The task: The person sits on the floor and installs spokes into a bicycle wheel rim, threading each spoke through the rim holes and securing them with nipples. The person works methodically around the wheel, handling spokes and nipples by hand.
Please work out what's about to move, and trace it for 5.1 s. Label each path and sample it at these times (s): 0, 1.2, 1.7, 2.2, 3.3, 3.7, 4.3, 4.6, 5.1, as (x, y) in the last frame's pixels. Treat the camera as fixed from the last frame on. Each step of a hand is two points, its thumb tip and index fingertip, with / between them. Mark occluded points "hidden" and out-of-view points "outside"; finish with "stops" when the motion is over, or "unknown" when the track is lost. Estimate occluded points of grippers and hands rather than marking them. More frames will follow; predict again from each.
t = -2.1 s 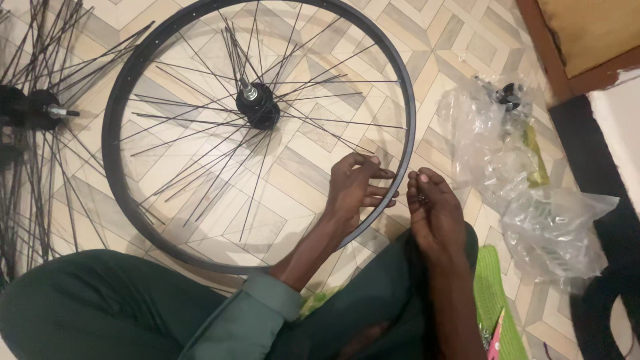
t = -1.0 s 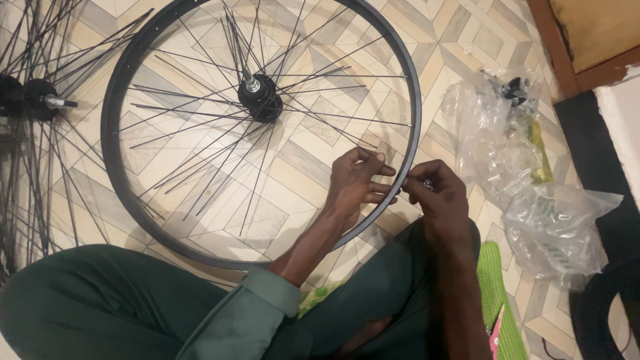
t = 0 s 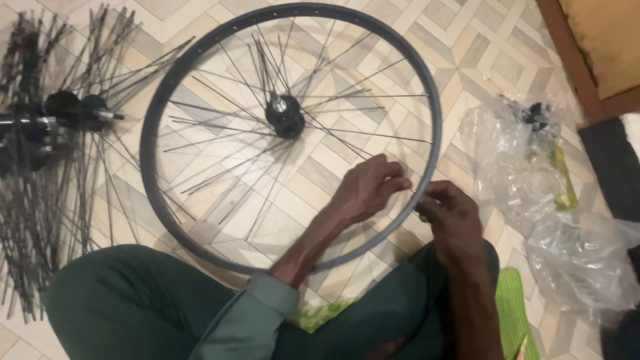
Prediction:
black bicycle wheel with hub and spokes: (288, 126) (286, 140) (285, 140) (285, 141) (284, 140) (285, 141) (281, 138) stops
left hand: (406, 183)/(398, 181) (411, 190)/(415, 187) (408, 190)/(413, 187) (405, 191)/(410, 186) (404, 189)/(407, 186) (406, 191)/(409, 183) (410, 187)/(413, 166) (406, 189)/(412, 160) (407, 189)/(415, 151)

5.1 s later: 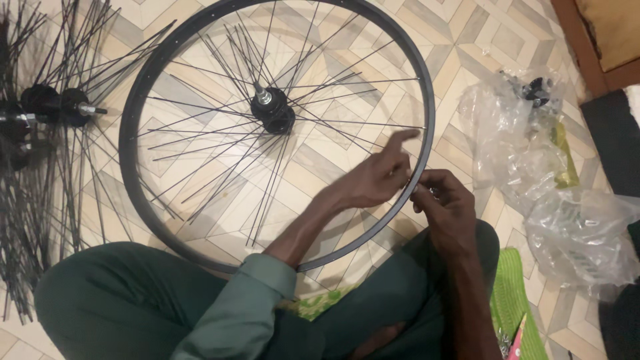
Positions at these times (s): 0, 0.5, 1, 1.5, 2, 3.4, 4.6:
black bicycle wheel with hub and spokes: (275, 121) (276, 121) (280, 124) (288, 125) (292, 116) (296, 107) (297, 110)
handful of silver spoke nipples: (433, 192) (433, 192) (420, 207) (410, 232) (424, 215) (420, 232) (429, 217)
left hand: (407, 171)/(415, 131) (410, 175)/(418, 130) (347, 153)/(346, 138) (271, 171)/(254, 148) (372, 133)/(325, 125) (279, 99)/(279, 90) (289, 118)/(282, 122)
right hand: (414, 190)/(416, 180) (415, 189)/(417, 181) (420, 184)/(424, 179) (413, 198)/(393, 213) (419, 182)/(409, 196) (427, 209)/(421, 208) (432, 194)/(436, 190)

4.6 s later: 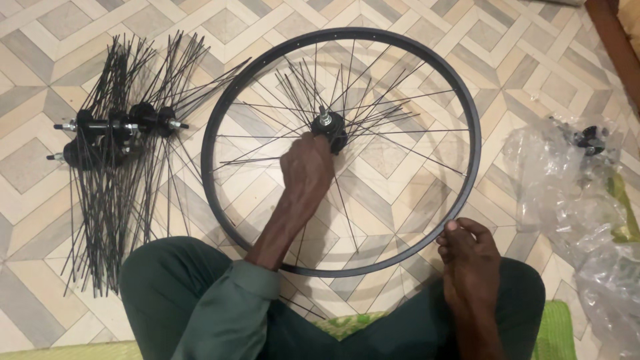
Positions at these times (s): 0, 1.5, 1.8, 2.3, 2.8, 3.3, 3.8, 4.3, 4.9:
handful of silver spoke nipples: (448, 248) (461, 244) (463, 243) (466, 235) (481, 219) (483, 217) (481, 215) (482, 214) (471, 217)
left hand: (327, 147)/(321, 150) (402, 169)/(369, 159) (415, 180)/(398, 169) (442, 198)/(445, 193) (440, 194)/(444, 188) (440, 194)/(444, 188) (443, 195)/(442, 190) (448, 199)/(448, 184) (441, 191)/(446, 172)
right hand: (452, 226)/(457, 223) (464, 216)/(462, 218) (466, 217)/(462, 217) (472, 219)/(467, 209) (456, 210)/(464, 205) (457, 208)/(465, 199) (457, 213)/(466, 203) (455, 208)/(460, 204) (450, 212)/(452, 202)

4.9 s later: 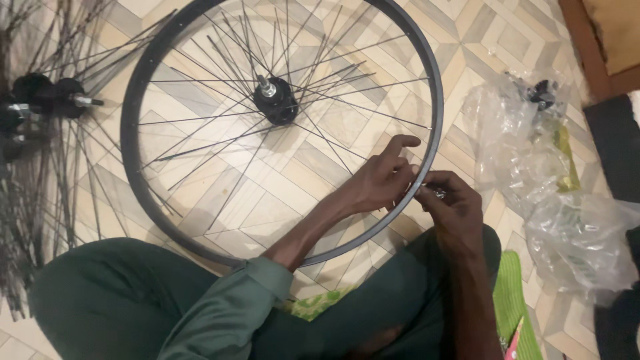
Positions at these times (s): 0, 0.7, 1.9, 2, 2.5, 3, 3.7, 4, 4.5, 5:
handful of silver spoke nipples: (440, 194) (440, 198) (442, 196) (434, 208) (432, 224) (429, 220) (431, 206) (436, 199) (430, 206) (429, 200)
left hand: (410, 170)/(413, 147) (420, 179)/(423, 140) (400, 176)/(401, 178) (392, 175)/(393, 180) (393, 170)/(392, 177) (392, 167)/(391, 173) (390, 164)/(384, 169) stops
right hand: (419, 191)/(421, 179) (417, 194)/(419, 185) (440, 194)/(439, 174) (434, 199)/(425, 190) (440, 198)/(434, 198) (426, 197)/(429, 189) (407, 201)/(414, 196) (415, 194)/(420, 191) (407, 202)/(415, 196) (410, 197)/(419, 190)

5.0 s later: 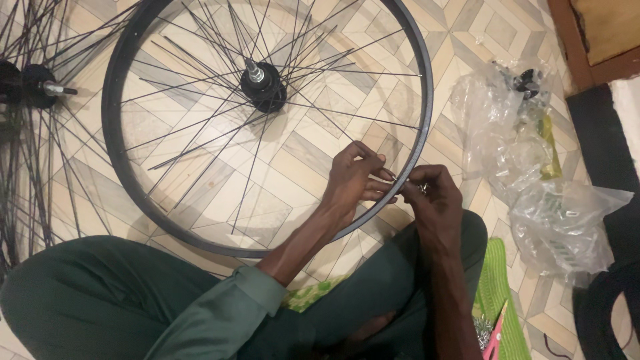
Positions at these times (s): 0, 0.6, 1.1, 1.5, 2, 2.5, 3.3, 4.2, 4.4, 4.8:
black bicycle wheel with hub and spokes: (265, 100) (268, 98) (269, 99) (269, 98) (274, 102) (281, 100) (286, 101) (275, 91) (276, 94) (282, 93)
handful of silver spoke nipples: (424, 188) (424, 186) (429, 189) (424, 188) (423, 191) (430, 196) (422, 201) (410, 183) (402, 185) (409, 182)
left hand: (381, 155)/(377, 160) (394, 161)/(382, 164) (403, 173)/(395, 170) (396, 164)/(385, 168) (396, 175)/(392, 174) (406, 167)/(395, 179) (255, 48)/(261, 51) (82, 6)/(90, 35) (128, 27)/(133, 38) (145, 28)/(136, 13)
right hand: (405, 186)/(413, 178) (405, 182)/(407, 174) (408, 185)/(408, 174) (403, 186)/(403, 176) (401, 184)/(402, 175) (412, 191)/(415, 180) (404, 194)/(406, 188) (399, 181)/(402, 172) (390, 182)/(394, 172) (395, 178)/(398, 173)

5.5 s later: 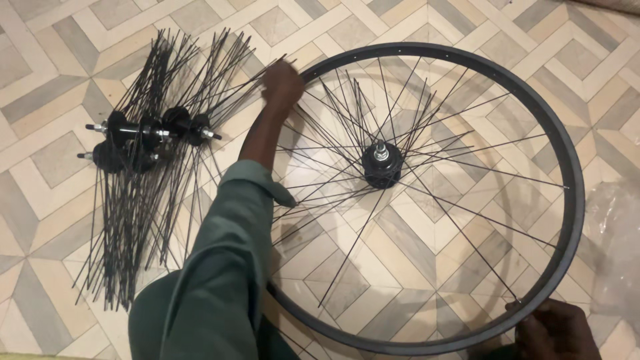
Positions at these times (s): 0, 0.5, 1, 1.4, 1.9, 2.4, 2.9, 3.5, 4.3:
black bicycle wheel with hub and spokes: (396, 180) (397, 174) (394, 177) (390, 181) (391, 217) (360, 211) (356, 208) (355, 202) (367, 207)
left hand: (298, 65)/(292, 65) (344, 42)/(338, 49) (333, 61)/(342, 53) (356, 88)/(372, 60) (519, 339)/(521, 321) (500, 318)/(485, 308) (485, 312)/(470, 304) (325, 217)/(322, 169) (351, 199)/(347, 168)
right hand: (528, 315)/(535, 307) (528, 313)/(536, 309) (526, 309)/(534, 303) (526, 320)/(523, 310) outside/(541, 355) (496, 341)/(501, 327) (482, 341)/(485, 328) (491, 357)/(477, 345) (495, 343)/(487, 344)

